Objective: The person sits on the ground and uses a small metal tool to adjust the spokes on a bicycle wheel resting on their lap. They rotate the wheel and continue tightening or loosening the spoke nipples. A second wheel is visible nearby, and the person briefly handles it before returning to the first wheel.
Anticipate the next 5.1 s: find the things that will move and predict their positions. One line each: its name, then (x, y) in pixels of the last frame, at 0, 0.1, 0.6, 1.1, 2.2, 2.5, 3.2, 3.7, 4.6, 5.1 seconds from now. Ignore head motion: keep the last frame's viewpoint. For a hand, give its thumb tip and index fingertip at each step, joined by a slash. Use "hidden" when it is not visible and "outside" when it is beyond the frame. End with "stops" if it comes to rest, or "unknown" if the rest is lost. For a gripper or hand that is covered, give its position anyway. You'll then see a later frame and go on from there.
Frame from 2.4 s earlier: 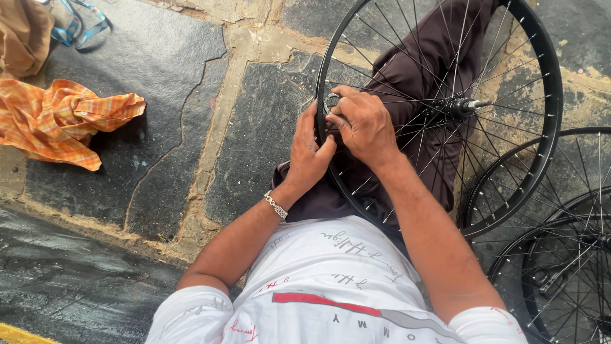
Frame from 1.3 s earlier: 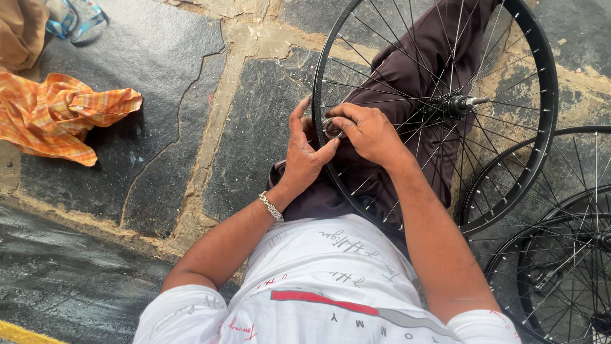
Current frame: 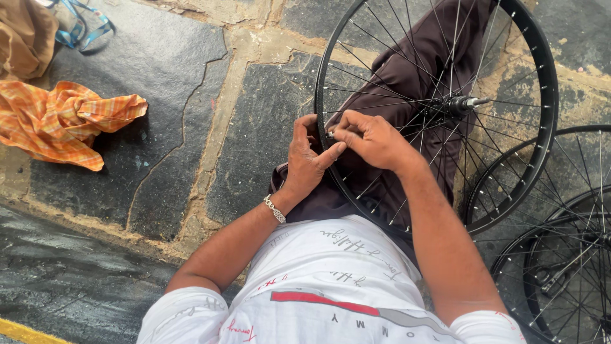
small round metal spoke wrench: (333, 133) (333, 133) (334, 95) (330, 104) (330, 107) (330, 107) (330, 104) (358, 84) (347, 90) (328, 99)
left hand: (343, 146)/(319, 119) (342, 143)/(320, 119) (336, 104)/(321, 78) (326, 141)/(313, 102) (323, 142)/(311, 98) (323, 142)/(311, 98) (324, 141)/(308, 98) (332, 146)/(304, 86) (328, 149)/(305, 82) (330, 148)/(314, 87)
right hand: (339, 135)/(342, 134) (337, 133)/(342, 137) (339, 107)/(336, 100) (326, 117)/(327, 89) (324, 116)/(327, 90) (323, 116)/(327, 90) (324, 115)/(327, 88) (355, 89)/(359, 72) (349, 93)/(348, 81) (329, 86)/(324, 96)

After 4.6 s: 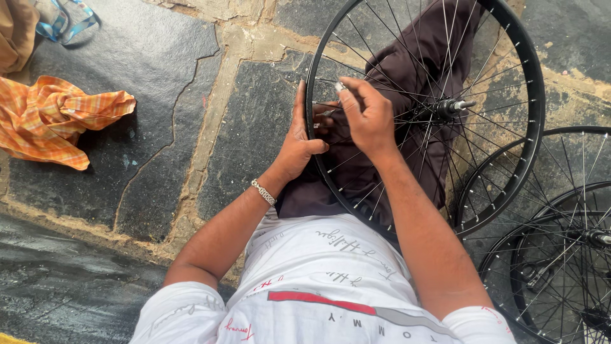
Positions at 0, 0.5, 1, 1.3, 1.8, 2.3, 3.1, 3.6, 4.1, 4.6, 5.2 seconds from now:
small round metal spoke wrench: (342, 88) (323, 98) (323, 102) (322, 104) (323, 102) (324, 103) (340, 102) (327, 113) (335, 107) (331, 101) (329, 103)
left hand: (323, 148)/(300, 80) (324, 146)/(308, 85) (324, 145)/(307, 86) (324, 145)/(307, 85) (325, 148)/(306, 86) (325, 149)/(307, 86) (330, 150)/(307, 115) (329, 150)/(312, 116) (330, 136)/(317, 98) (327, 128)/(318, 96) (327, 128)/(317, 99)
right hand: (344, 91)/(343, 80) (324, 84)/(319, 95) (324, 93)/(319, 103) (322, 96)/(318, 103) (324, 109)/(327, 103) (323, 109)/(329, 110) (345, 94)/(347, 99) (325, 102)/(335, 105) (336, 97)/(335, 98) (335, 91)/(336, 89) (333, 92)/(332, 89)

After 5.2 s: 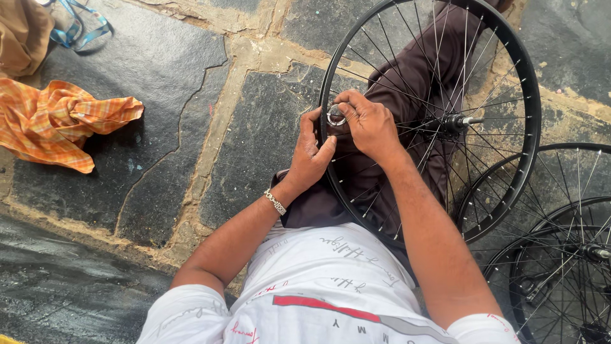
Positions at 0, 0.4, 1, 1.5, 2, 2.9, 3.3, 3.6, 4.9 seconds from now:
small round metal spoke wrench: (336, 115) (336, 115) (338, 114) (346, 116) (337, 130) (338, 131) (338, 135) (335, 133) (337, 106)
left hand: (333, 139)/(324, 110) (334, 141)/(324, 111) (335, 140)/(324, 111) (341, 156)/(325, 134) (342, 156)/(324, 133) (343, 159)/(324, 134) (340, 155)/(328, 135) (337, 155)/(329, 136) (325, 131)/(318, 87)
right hand: (340, 104)/(339, 101) (337, 114)/(339, 106) (337, 120)/(347, 115) (344, 123)/(351, 116) (342, 125)/(337, 117) (339, 142)/(341, 126) (338, 140)/(346, 135) (335, 139)/(342, 135) (344, 101)/(343, 97)

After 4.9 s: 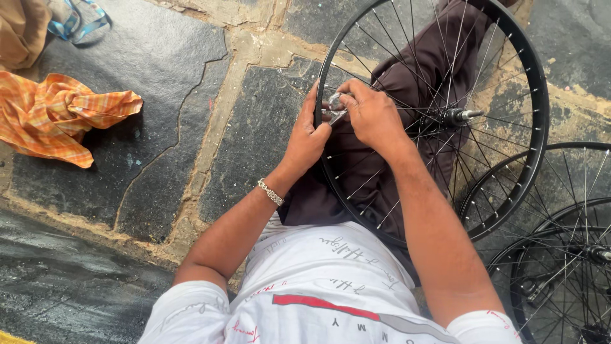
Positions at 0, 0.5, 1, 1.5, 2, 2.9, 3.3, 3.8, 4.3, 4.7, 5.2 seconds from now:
small round metal spoke wrench: (337, 101) (331, 109) (330, 111) (332, 111) (333, 112) (344, 94) (338, 123) (332, 132) stops
left hand: (324, 126)/(317, 82) (327, 126)/(313, 84) (327, 127)/(312, 85) (328, 128)/(312, 86) (334, 150)/(312, 114) (332, 146)/(317, 135) (337, 148)/(317, 135) (337, 149)/(318, 135) (338, 150)/(317, 137) (340, 151)/(320, 139) (343, 154)/(321, 135)
right hand: (344, 96)/(343, 92) (337, 100)/(335, 101) (336, 102)/(333, 104) (328, 121)/(335, 104) (339, 112)/(342, 109) (349, 98)/(351, 102) (342, 122)/(348, 118) (335, 127)/(331, 120) (333, 143)/(334, 128) (341, 141)/(341, 132) (336, 143)/(336, 143)

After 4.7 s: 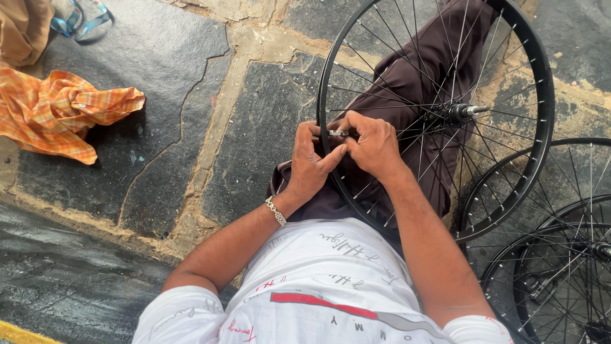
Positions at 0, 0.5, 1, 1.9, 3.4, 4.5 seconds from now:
small round metal spoke wrench: (338, 133) (336, 132) (339, 125) (343, 111) (337, 128) (339, 127)
left hand: (344, 148)/(325, 136) (347, 151)/(326, 131) (349, 137)/(323, 126) (337, 144)/(325, 109) stops
right hand: (346, 138)/(345, 129) (340, 140)/(340, 139) (344, 136)/(345, 121) (346, 105)/(352, 104) (341, 116)/(337, 110) (338, 140)/(340, 117)

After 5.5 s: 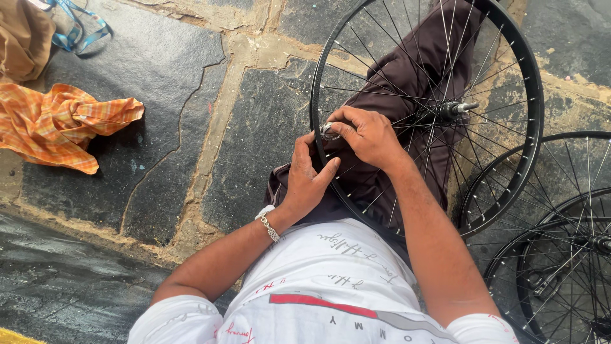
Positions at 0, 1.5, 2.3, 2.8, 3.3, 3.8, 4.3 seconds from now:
black spoked bicycle wheel: (429, 111) (426, 111) (427, 111) (426, 110) (432, 111) (429, 128) (427, 115)
small round metal spoke wrench: (329, 131) (330, 132) (327, 128) (325, 132) (327, 133) (344, 83) (331, 85)
left hand: (337, 161)/(319, 134) (337, 161)/(319, 136) (335, 160)/(315, 132) (333, 158)/(314, 134) (334, 159)/(316, 136) (334, 112)/(329, 79) (322, 125)/(311, 103)
right hand: (333, 126)/(333, 121) (330, 147)/(328, 121) (324, 145)/(324, 116) (323, 125)/(331, 129) (324, 120)/(330, 123) (345, 72)/(349, 78) (323, 94)/(333, 68)

